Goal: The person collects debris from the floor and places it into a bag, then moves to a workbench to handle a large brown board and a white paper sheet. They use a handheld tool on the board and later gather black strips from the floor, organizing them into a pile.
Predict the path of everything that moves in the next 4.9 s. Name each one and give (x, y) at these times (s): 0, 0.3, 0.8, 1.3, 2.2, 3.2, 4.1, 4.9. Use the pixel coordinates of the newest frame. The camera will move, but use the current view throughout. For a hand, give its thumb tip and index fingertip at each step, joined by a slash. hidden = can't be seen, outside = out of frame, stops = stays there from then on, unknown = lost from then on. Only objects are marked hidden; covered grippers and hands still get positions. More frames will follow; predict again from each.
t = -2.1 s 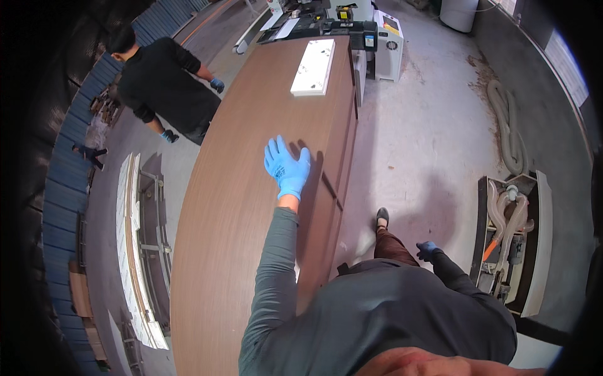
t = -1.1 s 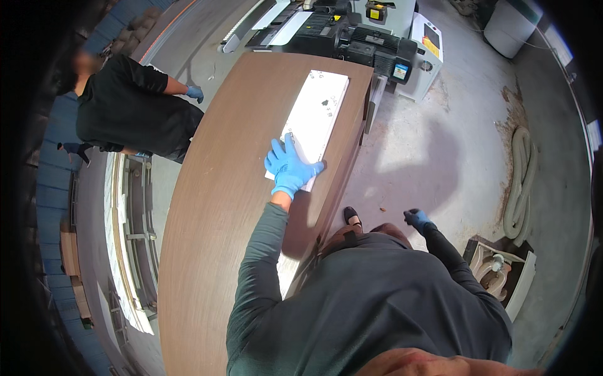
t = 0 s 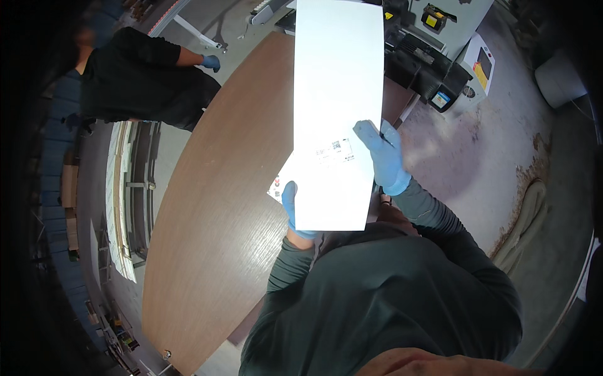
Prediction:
white rectangular panel with label: (337, 113) (342, 129) (354, 158) (353, 171) (359, 175) (366, 164) (397, 135) (342, 135)
left hand: (287, 183)/(319, 159) (286, 180)/(321, 158) (285, 205)/(340, 183) (283, 221)/(340, 196) (290, 232)/(348, 201) (301, 238)/(357, 201) (334, 244)/(359, 194) (320, 201)/(305, 157)
right hand: (358, 128)/(350, 124) (367, 124)/(358, 125) (386, 165)/(384, 139) (392, 184)/(382, 160) (394, 201)/(393, 176) (404, 182)/(394, 159) (426, 153)/(405, 126) (376, 127)/(372, 126)

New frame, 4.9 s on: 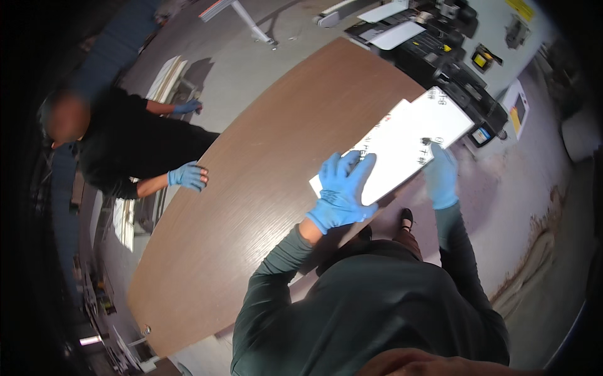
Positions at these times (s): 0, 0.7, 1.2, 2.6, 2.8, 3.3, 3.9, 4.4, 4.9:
white rectangular panel with label: (396, 149) (385, 148) (379, 152) (373, 159) (368, 161) stops
left hand: (373, 205)/(371, 158) (376, 197)/(369, 158) (379, 196)/(367, 157) (351, 217)/(324, 195) (294, 260)/(270, 250) outside outside outside outside
right hand: (433, 147)/(429, 145) (413, 150)/(409, 158) (413, 153)/(414, 160) (326, 216)/(334, 210) (296, 221)/(296, 226) (212, 266)/(211, 268) (165, 310)/(170, 315) (157, 339)/(159, 336) (149, 335)/(142, 331)

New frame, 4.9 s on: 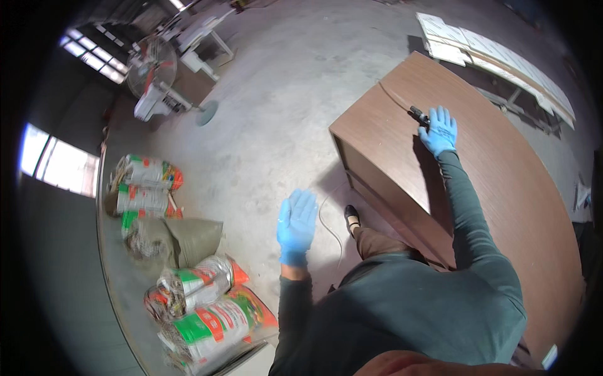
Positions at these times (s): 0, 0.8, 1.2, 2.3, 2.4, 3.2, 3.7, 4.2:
pneumatic tool with orange lever and hose: (420, 117) (419, 113) (349, 62) (378, 5) (382, 6) (440, 66) (450, 96) (446, 93)
left hand: (284, 204)/(299, 192) (320, 91)/(326, 84) (297, 60)/(298, 45) (352, 6)/(354, 12) (356, 5)/(359, 10) (417, 21)/(422, 26) (451, 34)/(454, 41) (465, 45)/(469, 51)
right hand: (425, 128)/(434, 110) (411, 108)/(418, 101) (337, 58)/(340, 49) outside/(376, 0) outside/(382, 1) (446, 59)/(448, 63) (459, 91)/(459, 100) (454, 90)/(456, 99)

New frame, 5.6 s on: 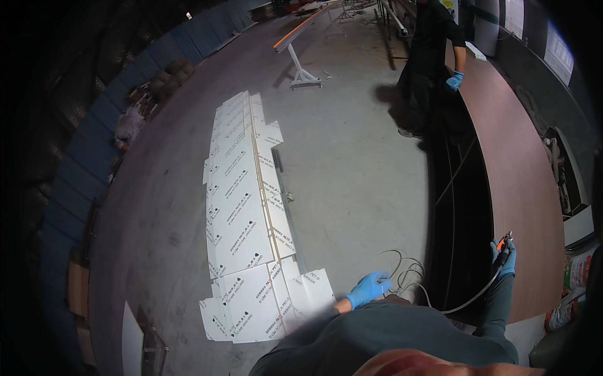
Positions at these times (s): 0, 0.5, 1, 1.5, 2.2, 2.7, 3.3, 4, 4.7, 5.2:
pneumatic tool with orange lever and hose: (503, 250) (503, 250) (504, 250) (503, 250) (503, 250) (505, 251) (479, 202) (435, 127) (392, 70) (390, 50)
left hand: (390, 283)/(388, 275) (395, 284)/(393, 278) (396, 289)/(394, 283) (394, 290)/(393, 283) (391, 288)/(391, 282) (389, 287)/(388, 279) (389, 224)/(390, 222) (397, 151)/(396, 154) (373, 95)/(375, 99) (370, 66)/(372, 69)
right hand: (511, 240)/(504, 236) (511, 240)/(504, 237) (511, 239)/(503, 237) (511, 240)/(504, 237) (511, 241)/(504, 237) (511, 242)/(505, 239) (483, 190)/(475, 193) (438, 118)/(429, 123) (395, 65)/(388, 70) (394, 45)/(388, 48)

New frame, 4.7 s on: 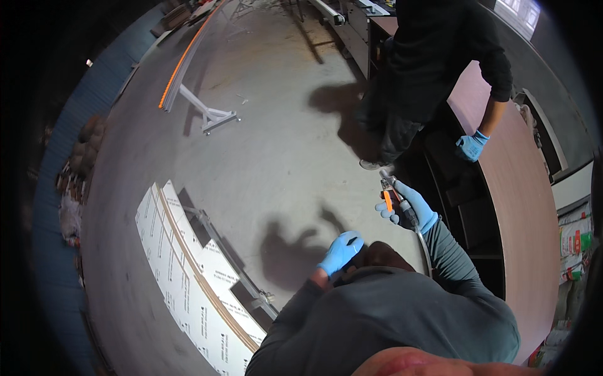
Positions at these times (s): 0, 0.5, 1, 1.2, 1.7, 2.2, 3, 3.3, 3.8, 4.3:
pneumatic tool with orange lever and hose: (396, 196) (357, 98) (362, 53) (373, 54) (379, 50) (381, 34) (426, 68) (438, 83) (434, 77) (427, 63)
left hand: (362, 241)/(361, 236) (328, 148)/(330, 148) (311, 101)/(314, 103) (300, 88)/(303, 91) (305, 73)/(309, 75) (324, 59)/(327, 62) (326, 51)/(328, 56) (323, 49)/(326, 54) (313, 82)/(311, 87) (292, 98)/(292, 104)
right hand: (400, 182)/(385, 194) (361, 85)/(350, 93) (367, 45)/(357, 49) (378, 48)/(371, 48) (383, 43)/(382, 43) (384, 27)/(382, 28) (431, 61)/(429, 61) (444, 72)/(443, 80) (435, 66)/(439, 77) (423, 57)/(424, 68)

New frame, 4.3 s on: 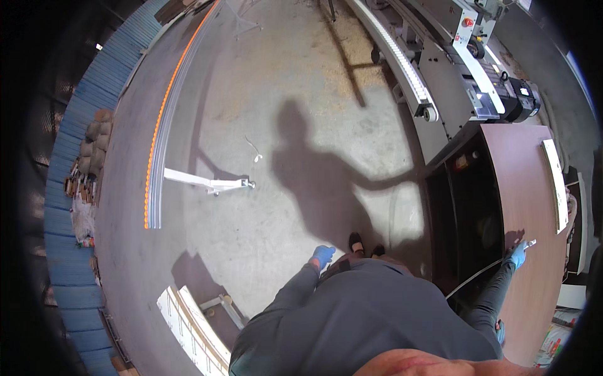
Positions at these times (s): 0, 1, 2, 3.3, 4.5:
pneumatic tool with orange lever and hose: (524, 247) (520, 236) stops
left hand: (334, 246)/(333, 251) (327, 239)/(326, 243) (332, 240)/(330, 242) (363, 35)/(346, 28) (352, 77)/(337, 61)

